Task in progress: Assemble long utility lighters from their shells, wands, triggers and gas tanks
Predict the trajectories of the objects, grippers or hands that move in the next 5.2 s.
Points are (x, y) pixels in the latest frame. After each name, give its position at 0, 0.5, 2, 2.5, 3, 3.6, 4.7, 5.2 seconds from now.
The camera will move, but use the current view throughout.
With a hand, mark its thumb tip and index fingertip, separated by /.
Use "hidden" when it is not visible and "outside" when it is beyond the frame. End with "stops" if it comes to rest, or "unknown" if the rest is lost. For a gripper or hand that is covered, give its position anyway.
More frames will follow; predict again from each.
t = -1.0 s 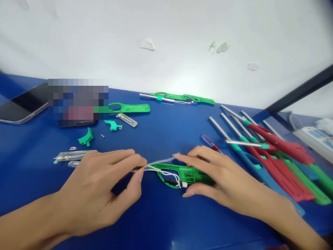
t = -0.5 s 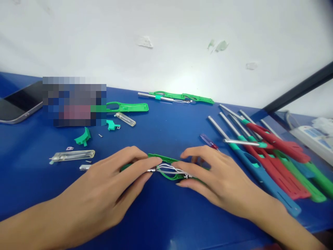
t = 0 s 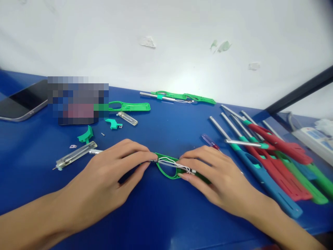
green lighter shell half: (173, 167) (174, 173) (173, 174) (174, 173) (175, 174) (167, 168) (170, 171) (172, 170)
metal wand with teal collar and wires: (154, 160) (154, 167) (149, 167) (149, 167) (149, 169) (159, 180) (160, 180) (161, 182)
left hand: (146, 162)/(159, 159) (145, 167)/(159, 166) (142, 169)/(150, 173) (143, 168)/(156, 166) (143, 169)/(159, 165) (141, 180)/(162, 171) (143, 180)/(163, 172) (144, 184)/(164, 177)
right hand: (182, 174)/(178, 168) (185, 180)/(178, 173) (185, 179)/(176, 168) (186, 178)/(176, 168) (187, 178)/(177, 161) (171, 183)/(167, 182) (177, 181)/(169, 182) (182, 180)/(169, 182)

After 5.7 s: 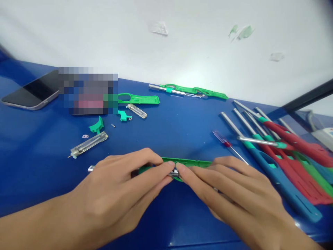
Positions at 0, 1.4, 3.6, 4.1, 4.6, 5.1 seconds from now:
green lighter shell half: (185, 164) (175, 171) (186, 167) (193, 165) (193, 167) (190, 170)
metal wand with teal collar and wires: (173, 173) (162, 160) (131, 162) (132, 161) (132, 162) (129, 164)
teal plastic trigger: (97, 126) (97, 126) (97, 126) (111, 126) (129, 126) (152, 136)
left hand: (159, 175)/(174, 170) (154, 159)/(168, 158) unknown
right hand: (203, 188)/(175, 174) (188, 158)/(173, 161) (187, 157)/(168, 145) (201, 161)/(199, 160) (200, 163)/(196, 164) (202, 160)/(191, 162)

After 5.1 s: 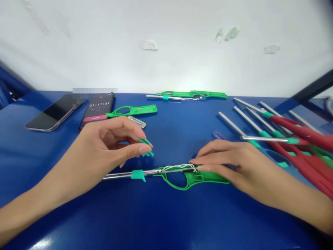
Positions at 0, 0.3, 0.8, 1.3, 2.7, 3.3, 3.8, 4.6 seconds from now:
green lighter shell half: (190, 176) (189, 179) (190, 183) (190, 185) (188, 178) (187, 179) (186, 179) (183, 179)
metal wand with teal collar and wires: (130, 174) (134, 176) (170, 172) (156, 177) (93, 178) stops
teal plastic trigger: (146, 147) (156, 158) (166, 177) (173, 173) (172, 176) (172, 177) (172, 179) (174, 177)
left hand: (150, 145)/(145, 144) (157, 158)/(141, 162) (165, 170)/(166, 166) (148, 169)/(172, 166) (151, 170)/(167, 173) (149, 169)/(169, 173) (155, 170)/(170, 173) (164, 170)/(172, 170)
right hand: (201, 166)/(190, 168) (195, 174)/(189, 175) (196, 177)/(189, 176) (200, 177)/(192, 177) (202, 166)/(195, 171) (200, 168)/(195, 174) (199, 173)/(193, 177) (196, 174)/(189, 177)

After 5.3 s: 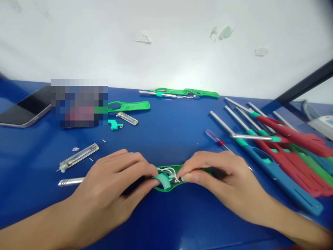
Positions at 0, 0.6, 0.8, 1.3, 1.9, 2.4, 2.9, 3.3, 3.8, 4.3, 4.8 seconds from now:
metal wand with teal collar and wires: (73, 181) (72, 181) (72, 178) (83, 163) (85, 162) (128, 168) (72, 172) (75, 171) (81, 168) (84, 171) (85, 171)
teal plastic trigger: (164, 181) (163, 183) (162, 184) (163, 179) (165, 177) (166, 179) (166, 180) (167, 181) (167, 177) (170, 173) (169, 174)
left hand: (156, 173)/(159, 177) (151, 173)/(157, 179) (150, 172)/(156, 178) (144, 168)/(161, 174) (146, 169)/(162, 174) (135, 164)/(149, 162) (146, 168)/(155, 175) (144, 169)/(152, 174) (152, 168)/(157, 168) (148, 167)/(158, 167) (147, 168)/(160, 169)
right hand: (180, 176)/(178, 182) (177, 180)/(179, 177) (177, 182)/(181, 182) (178, 186)/(179, 184) (175, 188)/(171, 172) (168, 186)/(166, 172) (171, 186)/(168, 176) (171, 186)/(168, 176) (172, 184)/(169, 175) (174, 179)/(172, 176) (173, 180)/(172, 176)

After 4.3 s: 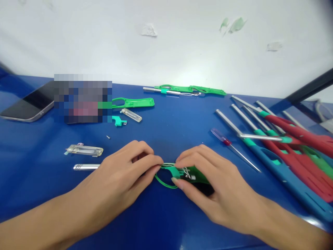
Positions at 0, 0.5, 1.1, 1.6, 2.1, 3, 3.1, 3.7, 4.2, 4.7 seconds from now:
green lighter shell half: (182, 176) (182, 176) (183, 176) (183, 176) (183, 177) (191, 177) (189, 176) (184, 183) stops
metal wand with teal collar and wires: (88, 167) (89, 167) (88, 168) (85, 173) (83, 175) (84, 180) (82, 182) (77, 187) (79, 187) (81, 185)
teal plastic trigger: (174, 172) (173, 172) (174, 173) (175, 174) (175, 174) (177, 179) (176, 179) (177, 185) stops
left hand: (152, 164)/(162, 165) (152, 165)/(165, 167) (152, 167)/(167, 168) (151, 166)/(167, 170) (149, 167)/(169, 168) (162, 169)/(165, 177) (162, 169)/(165, 176) (161, 181)/(163, 188) (157, 181)/(159, 190) (157, 182)/(160, 192)
right hand: (178, 178)/(177, 174) (178, 178)/(177, 174) (178, 180)/(174, 173) (179, 180)/(173, 174) (180, 180)/(173, 176) (202, 173)/(193, 172) (212, 167)/(203, 169) (200, 186)/(195, 189) (200, 187)/(194, 189) (196, 187)/(193, 189)

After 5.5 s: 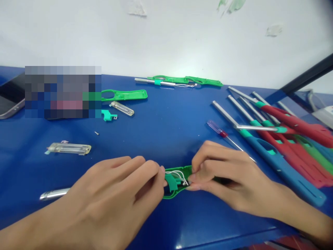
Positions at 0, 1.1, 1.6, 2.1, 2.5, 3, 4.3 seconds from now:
green lighter shell half: (180, 180) (177, 182) (175, 182) (173, 183) (173, 181) stops
metal wand with teal collar and wires: (56, 194) (52, 193) (125, 177) (113, 175) (118, 172) (114, 171) (141, 171)
left hand: (146, 184)/(155, 187) (154, 173)/(151, 181) (139, 175)/(148, 176) (142, 175)/(146, 180) (143, 175)/(149, 174) (144, 168)/(146, 171) (141, 165)/(149, 180)
right hand: (192, 182)/(194, 188) (181, 194)/(167, 190) (182, 192)/(170, 191) (182, 192)/(169, 191) (182, 191)/(169, 190) stops

